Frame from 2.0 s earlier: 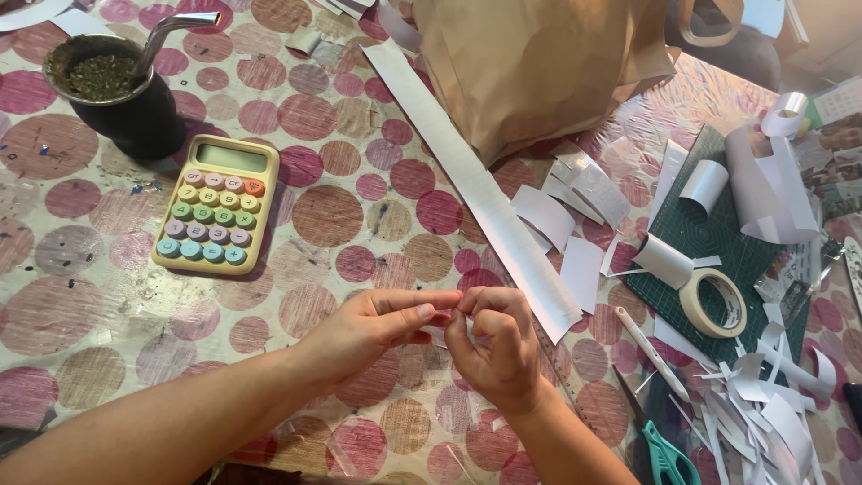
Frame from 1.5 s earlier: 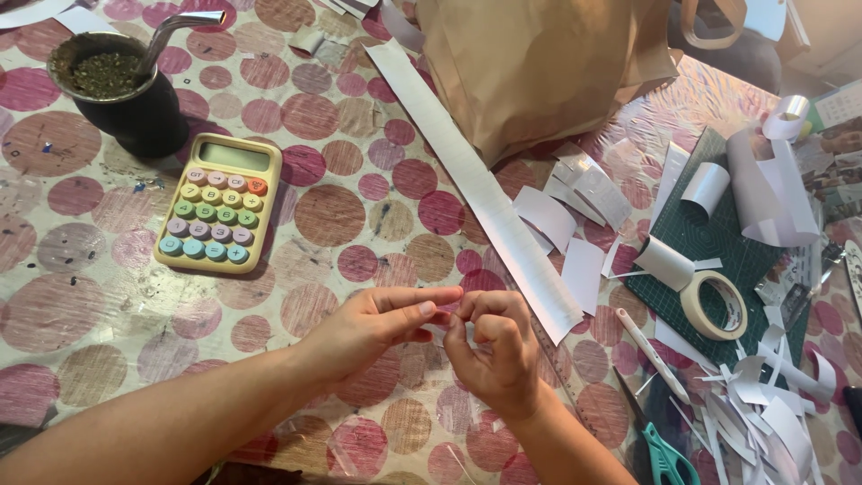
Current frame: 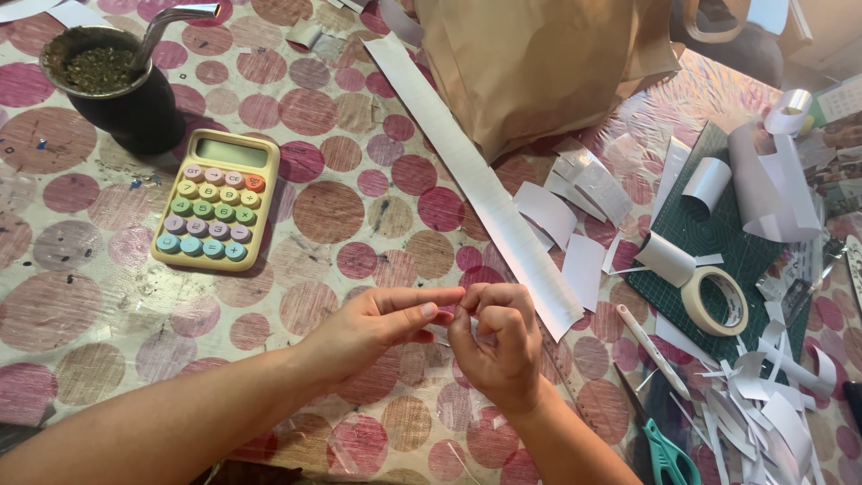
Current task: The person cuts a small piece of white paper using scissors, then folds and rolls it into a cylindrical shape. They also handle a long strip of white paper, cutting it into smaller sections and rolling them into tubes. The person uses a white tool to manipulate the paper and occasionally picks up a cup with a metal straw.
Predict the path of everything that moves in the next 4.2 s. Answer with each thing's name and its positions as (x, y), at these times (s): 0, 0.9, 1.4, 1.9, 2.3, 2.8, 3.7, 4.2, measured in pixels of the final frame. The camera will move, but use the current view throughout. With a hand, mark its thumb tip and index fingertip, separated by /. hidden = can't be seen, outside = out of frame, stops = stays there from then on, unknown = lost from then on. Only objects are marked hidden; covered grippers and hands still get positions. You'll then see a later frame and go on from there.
left hand: (437, 311)/(463, 296) (441, 321)/(466, 296) (440, 325)/(465, 296) (440, 336)/(465, 292) (440, 342)/(470, 293) (439, 339)/(467, 289) (438, 348)/(469, 295) (439, 354)/(470, 294)
right hand: (460, 313)/(488, 335) (456, 311)/(487, 335) (457, 305)/(485, 334) (462, 305)/(482, 335) (466, 309)/(485, 341) (461, 308)/(499, 331) (470, 305)/(507, 323) (466, 306)/(503, 320)

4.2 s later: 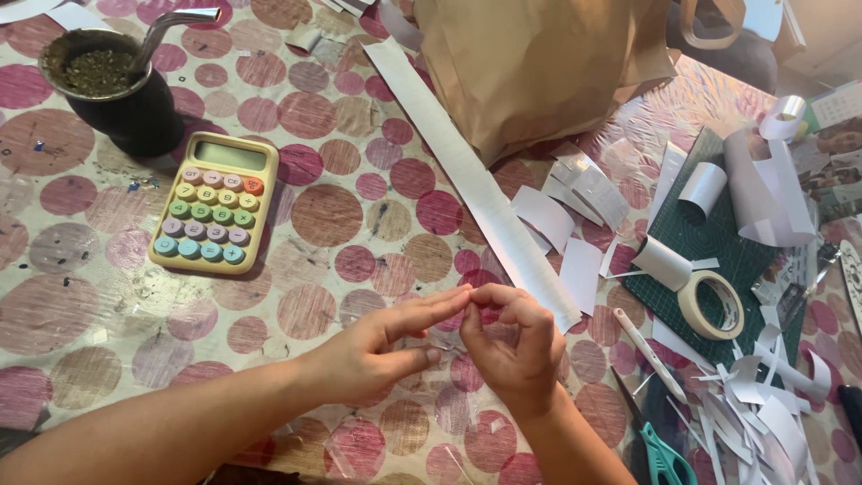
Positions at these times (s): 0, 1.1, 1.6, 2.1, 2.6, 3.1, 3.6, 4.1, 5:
left hand: (438, 356)/(469, 297) (432, 331)/(467, 291) (435, 319)/(442, 315) (433, 316)/(433, 322) (435, 316)/(439, 317) (435, 319)/(441, 320) (434, 325)/(440, 317) (435, 321)/(439, 320) (431, 316)/(432, 328)
right hand: (465, 309)/(502, 323) (475, 311)/(514, 322) (475, 315)/(506, 308) (458, 322)/(491, 314) (446, 325)/(487, 313) (445, 323)/(486, 315) (443, 326)/(480, 329) (443, 324)/(481, 330) (437, 329)/(479, 336)

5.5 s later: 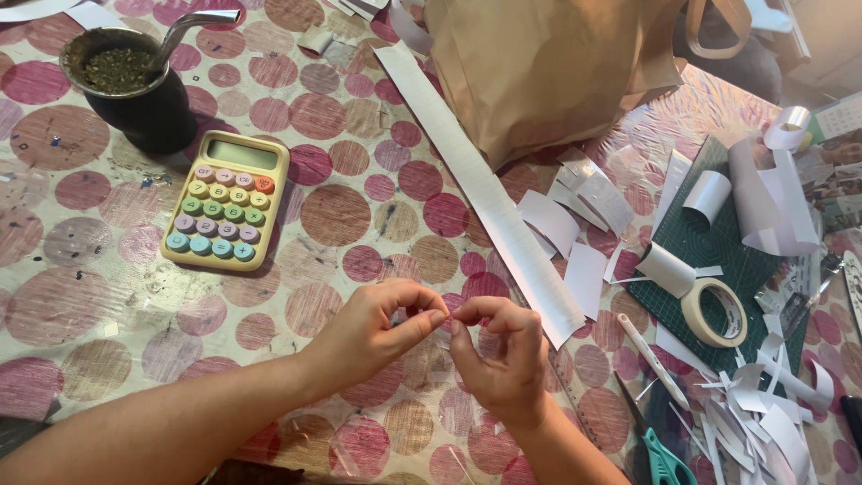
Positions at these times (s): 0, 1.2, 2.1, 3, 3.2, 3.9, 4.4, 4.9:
left hand: (443, 319)/(446, 321) (443, 325)/(449, 319) (443, 324)/(449, 320) (441, 323)/(447, 321) (443, 323)/(448, 322) (442, 312)/(446, 308) (437, 312)/(439, 306) (439, 302)/(440, 296)
right hand: (454, 329)/(491, 334) (452, 327)/(484, 344) (451, 334)/(486, 349) (452, 334)/(477, 351) (454, 333)/(481, 348) (774, 386)/(767, 399) outside outside

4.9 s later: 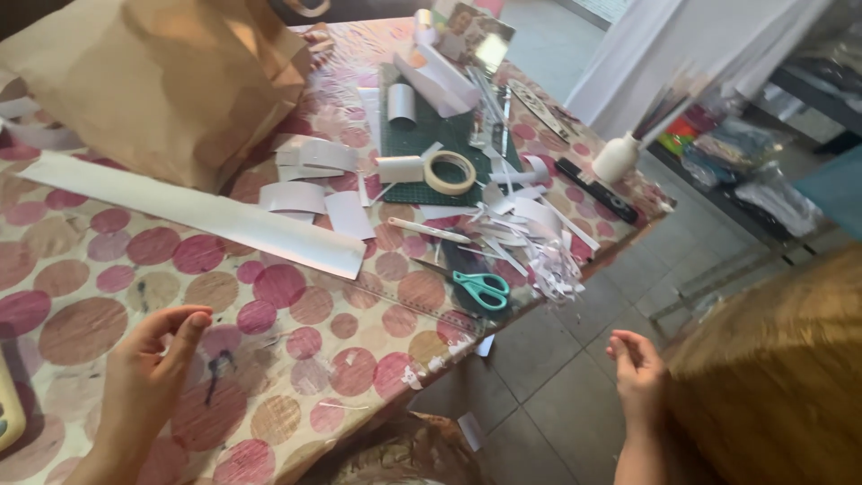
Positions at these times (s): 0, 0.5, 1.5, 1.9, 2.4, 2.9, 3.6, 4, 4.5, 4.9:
long white paper strip: (195, 212) (195, 212) (195, 212) (195, 212) (195, 212) (195, 212) (195, 212) (195, 212) (171, 248) (164, 252)
left hand: (201, 320)/(208, 316) (192, 315)/(199, 314) (191, 313)/(197, 312) (193, 314)/(198, 312) (193, 314)/(199, 313) (193, 313)/(198, 313) (187, 329)/(200, 334) (205, 328)/(199, 310) (210, 324)/(196, 286) (228, 346)/(213, 298)
right hand: (617, 338)/(616, 337) (622, 354)/(630, 343) (631, 368)/(632, 357) (620, 371)/(625, 354) (615, 362)/(635, 335) (631, 353)/(646, 327) (563, 334)/(566, 323) (372, 321)/(366, 293) (277, 378)/(243, 351) (355, 253)/(338, 218)

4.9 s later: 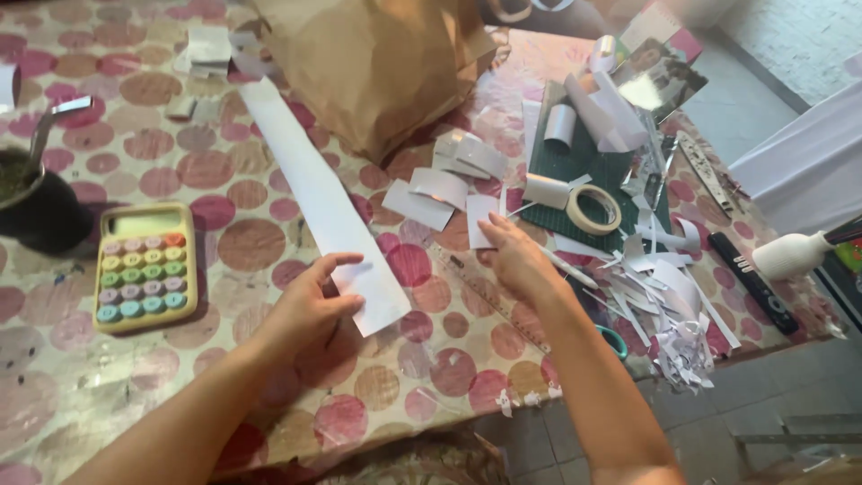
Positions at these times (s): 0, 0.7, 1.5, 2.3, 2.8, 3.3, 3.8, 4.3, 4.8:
long white paper strip: (323, 202) (294, 198) (405, 143) (426, 138) (415, 149) (415, 149) (411, 152) (399, 169) (405, 184)
small white paper rectangle: (481, 221) (450, 259) (382, 308) (393, 329) stops
teal-handled scissors: (613, 341) (613, 341) (613, 341) (613, 341) (613, 341) (613, 341) (613, 341) (613, 341) (584, 336)
left hand: (366, 309)/(367, 261) (367, 321)/(346, 237) (375, 320)/(382, 260) (386, 335)/(389, 279) (383, 330)/(398, 284) (384, 338)/(390, 275) (381, 340)/(383, 265) (378, 336)/(383, 264) (379, 338)/(371, 250)
right hand: (485, 262)/(480, 223) (481, 264)/(479, 256) (365, 366)/(366, 352) (404, 318)/(428, 272) (407, 314)/(437, 268) (406, 315)/(437, 269) (426, 316)/(453, 270) (606, 310)/(612, 299) (602, 351)/(603, 340)

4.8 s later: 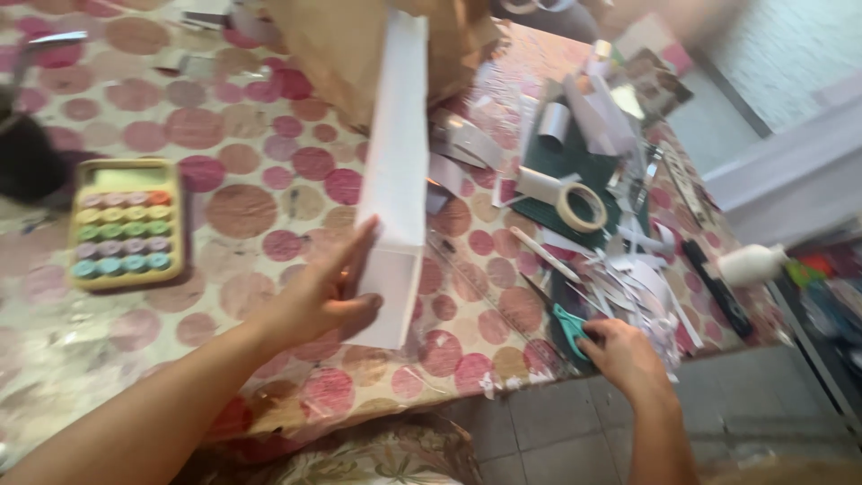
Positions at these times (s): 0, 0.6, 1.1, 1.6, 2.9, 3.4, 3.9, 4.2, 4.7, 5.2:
long white paper strip: (399, 162) (391, 181) (397, 200) (395, 201) (371, 214) (360, 214) (285, 159) (184, 114) (220, 121) (220, 121)
small white paper rectangle: (382, 298) (388, 311) (390, 320) (388, 320) (385, 338) (369, 336) (257, 264) (217, 225) (251, 274) (369, 284)
teal-handled scissors: (566, 323) (504, 326) (468, 300) (461, 300) (424, 312) (489, 321) (555, 314) (552, 320) (555, 309) (555, 309)
left hand: (375, 308)/(372, 219) (377, 315)/(384, 224) (376, 328)/(379, 233) (375, 328)/(380, 231) (369, 342)/(394, 247) (356, 341)/(395, 246) (242, 271)/(278, 173) (205, 231)/(198, 138) (242, 278)/(286, 194) (365, 290)/(361, 202)
right hand: (581, 337)/(583, 328) (514, 358)/(527, 347) (492, 328)/(497, 317) (489, 331)/(499, 318) (469, 333)/(481, 326) (524, 334)/(528, 332) (566, 324)/(576, 323) (549, 316)/(552, 309) (512, 314)/(505, 299) (435, 295)/(437, 266)

